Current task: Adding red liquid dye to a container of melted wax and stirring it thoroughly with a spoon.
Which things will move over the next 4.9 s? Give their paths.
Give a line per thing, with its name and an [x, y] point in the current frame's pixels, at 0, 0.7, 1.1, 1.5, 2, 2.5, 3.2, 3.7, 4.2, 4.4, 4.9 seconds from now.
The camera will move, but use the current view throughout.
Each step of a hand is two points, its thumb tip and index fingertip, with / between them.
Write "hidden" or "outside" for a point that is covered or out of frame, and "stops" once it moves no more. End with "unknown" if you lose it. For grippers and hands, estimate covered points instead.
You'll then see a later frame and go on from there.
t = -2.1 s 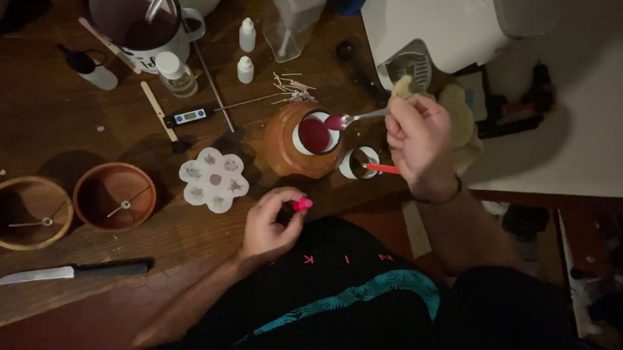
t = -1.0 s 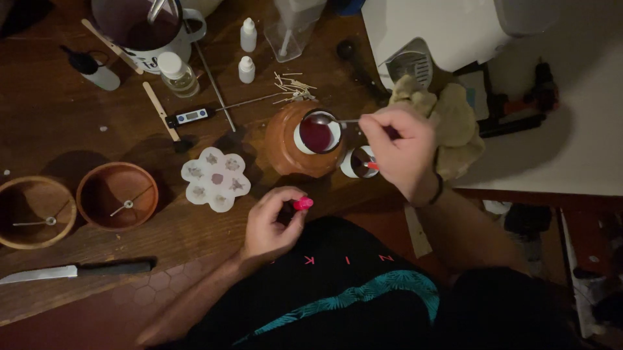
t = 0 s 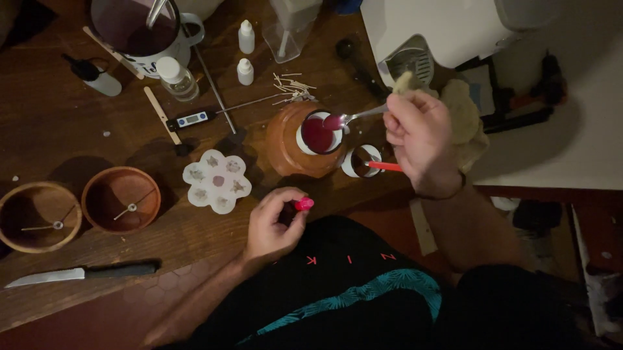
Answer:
metal spoon: [357, 116] [366, 118] [334, 125] [334, 130] [340, 130] [342, 130] [342, 130] [342, 130] [342, 130] [342, 130] [336, 129]
pink dye bottle: [301, 205] [300, 204] [300, 204] [300, 203] [295, 203] [291, 174] [312, 138] [312, 133] [314, 137] [299, 150] [297, 202]
left hand: [306, 208]/[304, 197] [306, 208]/[303, 196] [305, 207]/[303, 196] [306, 206]/[303, 196] [304, 205]/[297, 195] [296, 173]/[292, 172] [309, 143]/[305, 143] [308, 138]/[304, 142] [311, 148]/[310, 135] [307, 153]/[300, 143] [314, 200]/[294, 192]
right hand: [384, 99]/[398, 112] [400, 109]/[398, 129] [345, 121]/[349, 130] [343, 126]/[351, 135] [354, 136]/[362, 124] [463, 124]/[457, 122] [450, 131]/[443, 128] [460, 129]/[446, 128] [459, 129]/[446, 129] [460, 135]/[449, 135] [346, 127]/[349, 116]

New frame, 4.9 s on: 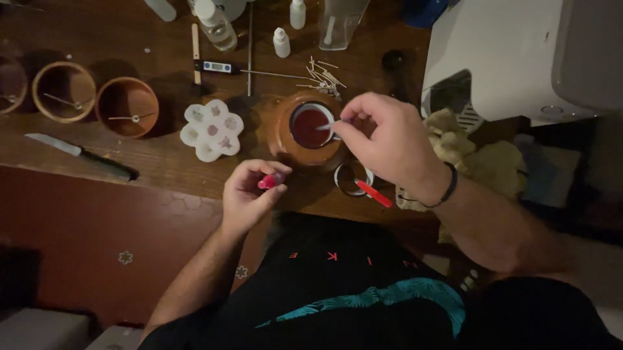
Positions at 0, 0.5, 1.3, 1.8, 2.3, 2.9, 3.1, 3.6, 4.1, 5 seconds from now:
metal spoon: [327, 126] [317, 115] [314, 117] [323, 119] [319, 115] [313, 111] [318, 123] [319, 119] [319, 114] [314, 130]
pink dye bottle: [270, 181] [278, 181] [278, 182] [260, 177] stops
left hand: [287, 188]/[272, 171] [292, 186]/[282, 172] [292, 186]/[284, 176] [268, 183]/[264, 169] [268, 181]/[266, 161] stops
right hand: [335, 127]/[343, 118] [325, 112]/[321, 117] [317, 116]/[313, 122] [330, 114]/[328, 121] [315, 114]/[314, 121] [319, 112]/[324, 120] [325, 115]/[324, 124] [310, 119]/[311, 126] [325, 114]/[325, 123] [318, 125]/[323, 136]

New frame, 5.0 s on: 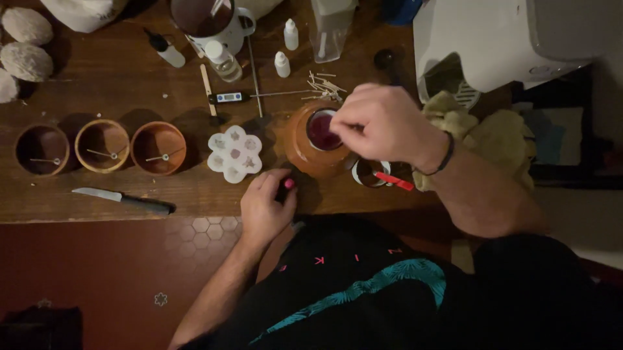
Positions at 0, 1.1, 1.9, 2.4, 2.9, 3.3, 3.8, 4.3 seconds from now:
metal spoon: [331, 131] hidden [338, 120] [339, 128] [341, 121] [349, 129] stops
red-handled utensil: [393, 180] [393, 180] [393, 180] [393, 180] [393, 180] [393, 180] [394, 167] [396, 172]
right hand: [334, 126]/[341, 134] [332, 119]/[335, 134] [346, 108]/[351, 121] [344, 120]/[345, 130] [346, 105]/[347, 120] [383, 132]/[378, 99] [387, 172]/[388, 161] [393, 169]/[390, 169]

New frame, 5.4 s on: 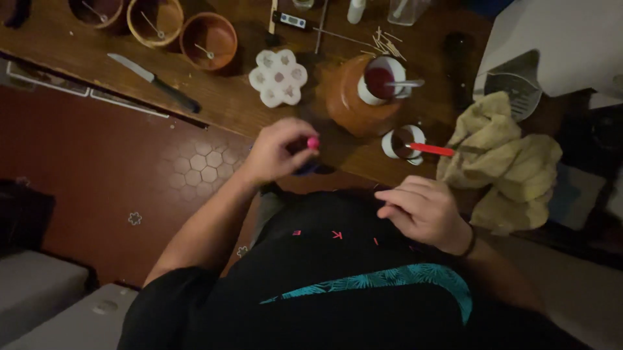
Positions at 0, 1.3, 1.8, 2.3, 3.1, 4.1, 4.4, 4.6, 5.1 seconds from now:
pink dye bottle: [308, 144] [179, 143] [202, 157] [188, 166] outside outside outside outside outside
black bottle cap: [272, 40] hidden hidden hidden outside outside outside outside outside
left hand: [318, 151]/[318, 137] [183, 148]/[185, 135] [208, 164]/[205, 145] [210, 176]/[212, 161] outside outside outside outside outside
right hand: [373, 210]/[374, 194] [274, 44]/[274, 46] [207, 157]/[191, 152] [190, 176]/[203, 177] outside outside outside outside outside

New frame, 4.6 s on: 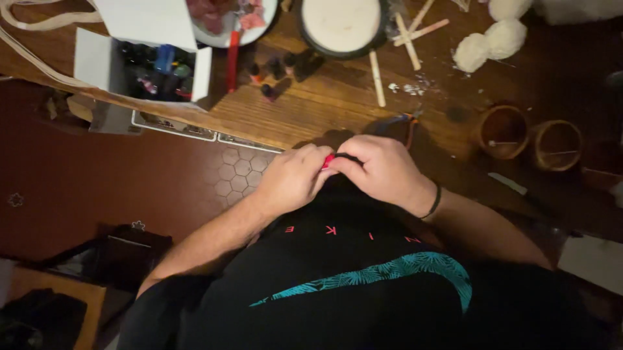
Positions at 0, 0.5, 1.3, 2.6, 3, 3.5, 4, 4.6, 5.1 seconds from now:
pink dye bottle: [328, 161] [321, 82] [315, 77] stops
black bottle cap: [343, 157] [332, 82] [328, 75] stops
left hand: [334, 171]/[331, 151] [263, 162]/[268, 143] [292, 214]/[292, 197] [86, 60]/[85, 45] [119, 55]/[122, 57] [142, 56]/[150, 57] [136, 65]/[140, 58] [114, 21]/[127, 13] [127, 25]/[134, 17]
right hand: [332, 162]/[340, 161] [322, 87]/[323, 73] [360, 157]/[362, 144] [309, 109]/[307, 105] [312, 110]/[310, 105] [307, 104]/[307, 102] [309, 106]/[303, 101] [304, 101]/[301, 100] [305, 102]/[302, 100]

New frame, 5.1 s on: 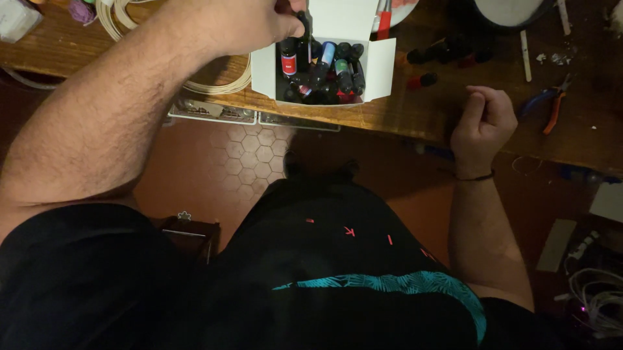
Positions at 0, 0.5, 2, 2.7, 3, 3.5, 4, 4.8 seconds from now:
red-labelled dye bottle: [289, 63] hidden outside [379, 118] [363, 99] [353, 104] [340, 96] [338, 109]
black bottle cap: [287, 45] hidden outside [394, 101] [394, 94] [374, 109] [378, 98] [377, 98]
dark dye bottle: [304, 43] [300, 55] stops
left hand: [299, 29]/[299, 17] [279, 38]/[297, 27] outside [384, 108]/[432, 75] [374, 115]/[387, 82] [348, 99]/[353, 104] [329, 80]/[343, 111] [321, 95]/[351, 101]
right hand: [482, 93]/[469, 90] [481, 91]/[469, 90] [478, 93]/[465, 91] [374, 123]/[381, 97] [382, 102]/[381, 85] [356, 109]/[373, 111] [370, 103]/[370, 82] [378, 101]/[384, 82]

